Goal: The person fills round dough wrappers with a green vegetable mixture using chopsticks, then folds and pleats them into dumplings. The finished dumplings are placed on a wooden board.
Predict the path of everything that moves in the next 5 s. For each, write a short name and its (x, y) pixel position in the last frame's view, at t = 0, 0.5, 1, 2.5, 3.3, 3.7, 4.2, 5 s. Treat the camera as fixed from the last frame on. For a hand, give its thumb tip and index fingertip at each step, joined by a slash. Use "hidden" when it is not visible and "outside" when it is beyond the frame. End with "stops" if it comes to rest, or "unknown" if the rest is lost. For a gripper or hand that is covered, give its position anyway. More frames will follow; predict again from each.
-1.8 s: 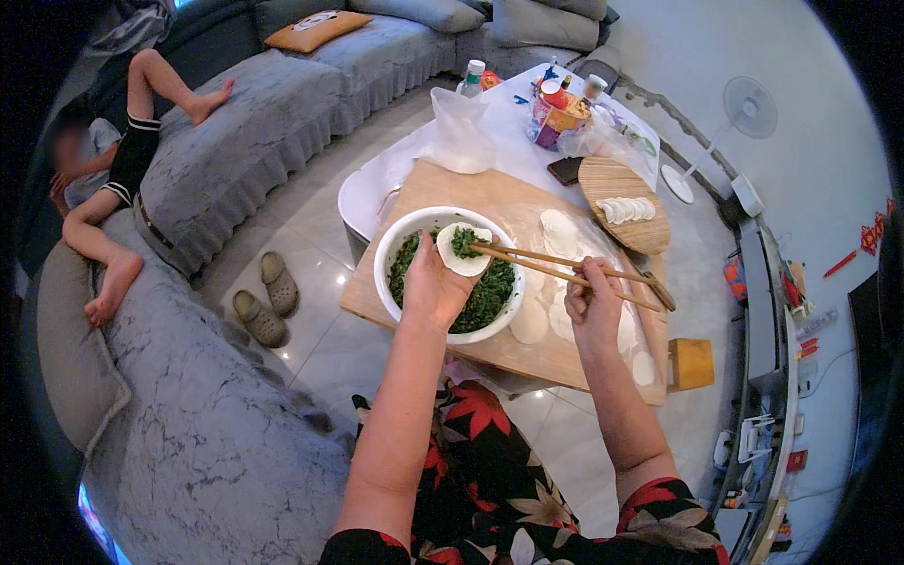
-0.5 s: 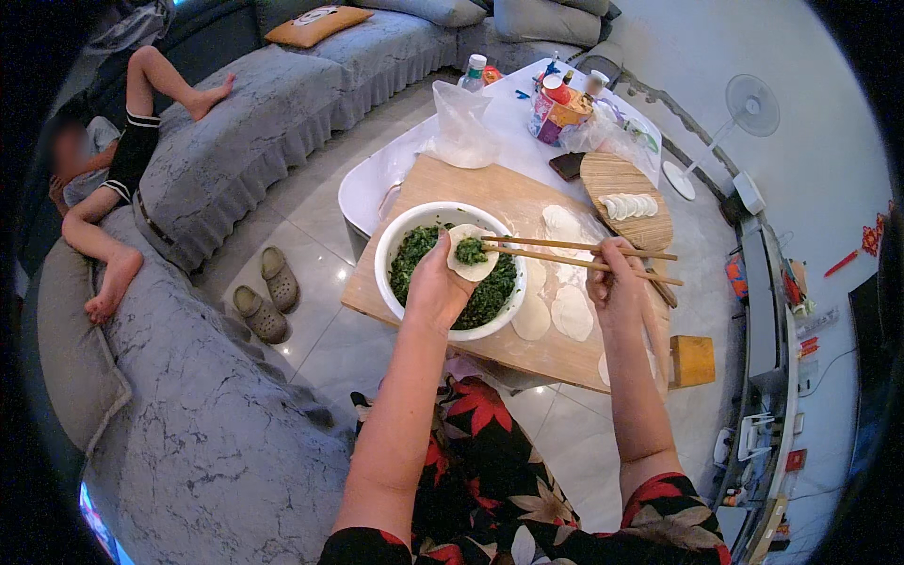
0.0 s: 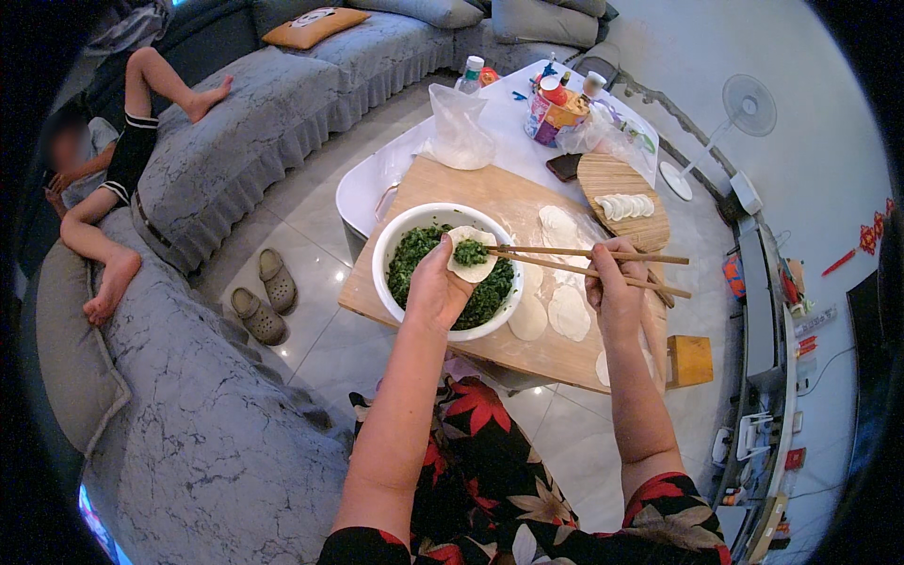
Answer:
pair of wooden chopsticks: (588, 263) (582, 266) (582, 262) (565, 262) (558, 263) stops
dumpling wrapper with green filling: (472, 253) (467, 253) (469, 254) (433, 244) (583, 336) (590, 343) (589, 328) (587, 322)
left hand: (443, 235)/(464, 227) (439, 236)/(463, 227) (440, 236)/(463, 227) (402, 227)/(427, 215) (575, 307)/(593, 312) (583, 316)/(595, 327) (595, 334)/(597, 326) (588, 329)/(593, 312)
right hand: (599, 245)/(597, 258) (594, 248)/(592, 262) (601, 245)/(598, 260) (568, 246)/(567, 259) (599, 367)/(606, 364) (599, 361)/(607, 358) (610, 328)/(619, 324) (604, 334)/(608, 327)

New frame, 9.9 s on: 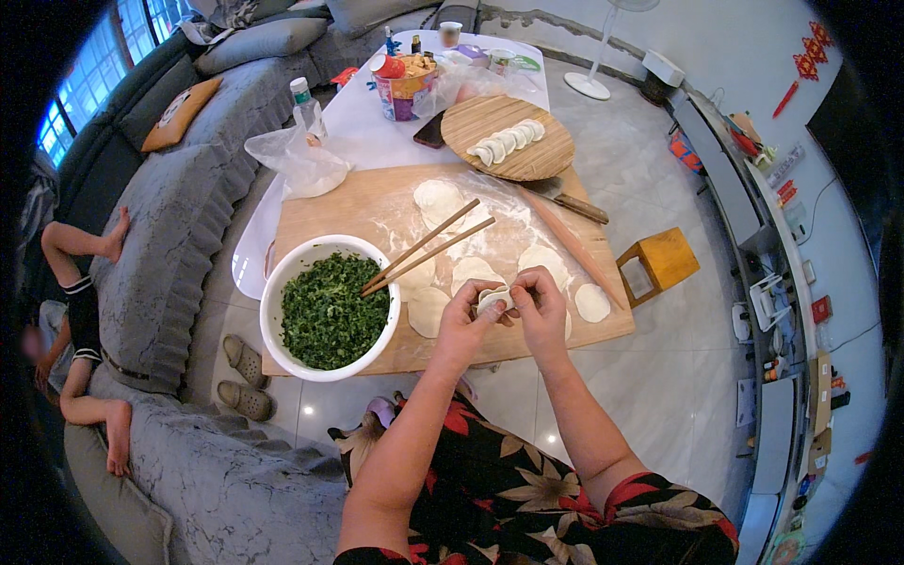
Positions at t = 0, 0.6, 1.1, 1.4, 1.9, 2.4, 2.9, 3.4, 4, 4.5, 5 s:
right hand: (511, 290)/(514, 291) (517, 289)/(515, 286) (515, 289)/(514, 284) (510, 292)/(510, 287) (507, 292)/(509, 287) (507, 293)/(509, 289) (506, 296)/(507, 291) (506, 297)/(505, 291) (502, 300)/(502, 293) (496, 299)/(497, 293) (487, 291)/(484, 280)

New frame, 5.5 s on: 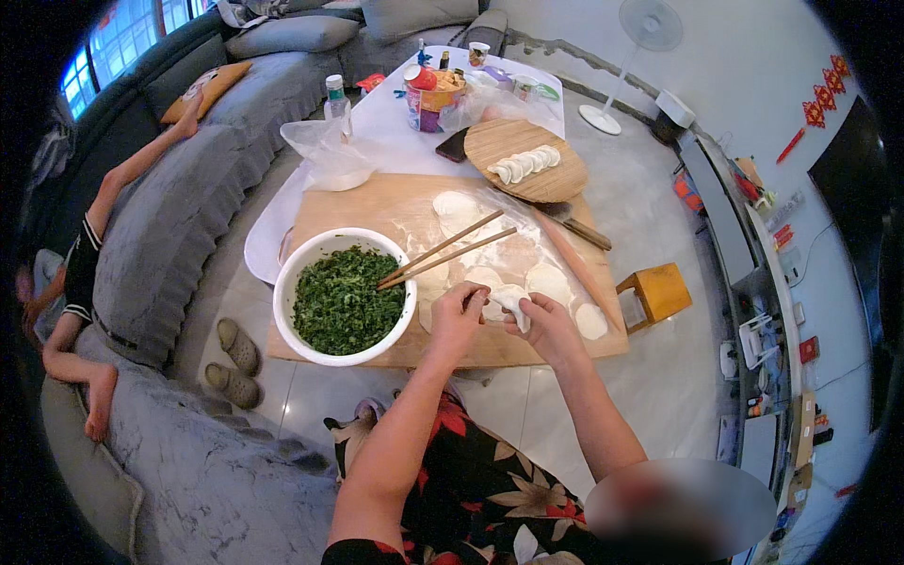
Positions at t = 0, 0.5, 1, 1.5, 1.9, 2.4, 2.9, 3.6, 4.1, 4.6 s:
left hand: (483, 293)/(486, 292) (485, 303)/(482, 302) (484, 302)/(483, 301) (489, 310)/(483, 310) (494, 313)/(487, 312) (496, 308)/(488, 312) (499, 307)/(491, 312) (497, 306)/(492, 310) (486, 289)/(496, 298) (500, 310)/(493, 307)
right hand: (524, 300)/(512, 298) (525, 301)/(514, 301) (519, 304)/(510, 298) (515, 309)/(510, 298) (515, 311)/(513, 296) (509, 317)/(514, 292) (502, 327)/(504, 297) (499, 328)/(498, 301) (509, 303)/(516, 278) (498, 337)/(497, 317)

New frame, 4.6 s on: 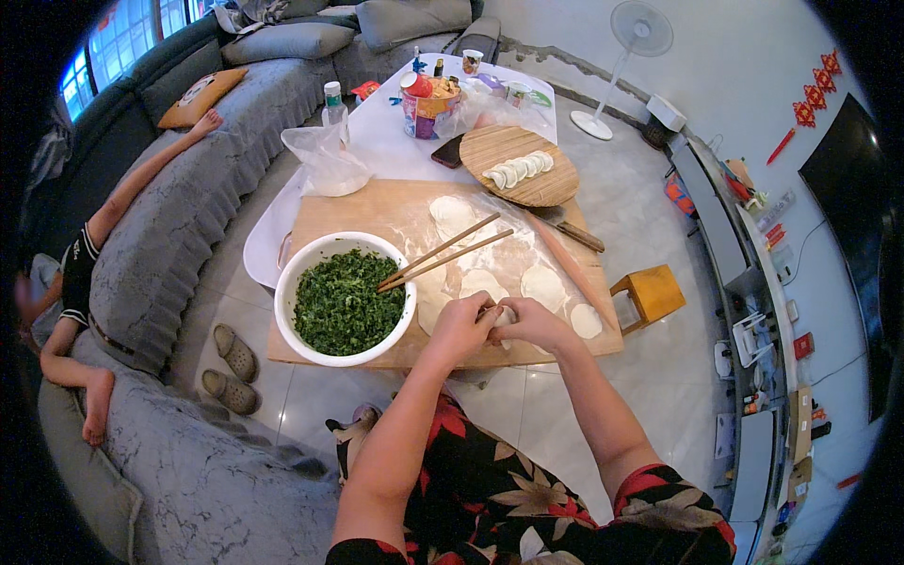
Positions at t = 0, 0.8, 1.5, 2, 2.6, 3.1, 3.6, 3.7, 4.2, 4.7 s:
dumpling wrapper with green filling: (501, 316) (498, 292) (570, 178) (557, 155) (550, 152) stops
left hand: (497, 311)/(490, 309) (494, 305)/(485, 308) (502, 301)/(495, 302) (500, 304)/(494, 305) (504, 301)/(500, 301) (497, 300)/(492, 300) (498, 295)/(488, 298) (498, 295)/(490, 293) (491, 303)/(490, 288) (503, 299)/(500, 290)
right hand: (495, 337)/(494, 318) (505, 299)/(492, 286) (565, 188)/(567, 180) (559, 162)/(565, 158) (547, 161)/(557, 156) (552, 155)/(554, 156) (574, 230)/(572, 229) (581, 245)/(577, 245) (574, 181)/(576, 174) (555, 157)/(557, 150)

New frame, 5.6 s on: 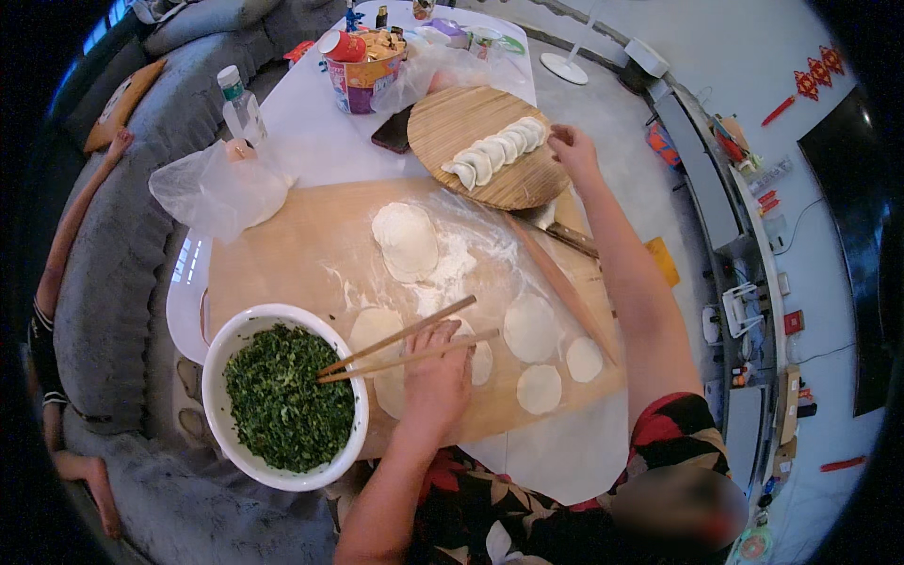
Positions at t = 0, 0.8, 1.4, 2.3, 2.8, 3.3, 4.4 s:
flat round dough wrapper: (530, 328) (528, 329) (524, 272) (488, 299) (474, 300) stops
left hand: (469, 350)/(467, 341) (454, 381)/(455, 373) (461, 376)/(459, 372) (456, 376)/(451, 367) (449, 373)/(446, 366) (463, 377)/(460, 367) (474, 379)/(472, 369)
right hand: (550, 137)/(551, 129) (531, 311)/(538, 297) (509, 265)/(511, 256) (473, 314)/(488, 266) (493, 292)/(493, 264) (526, 320)/(536, 291) (529, 315)/(540, 287)

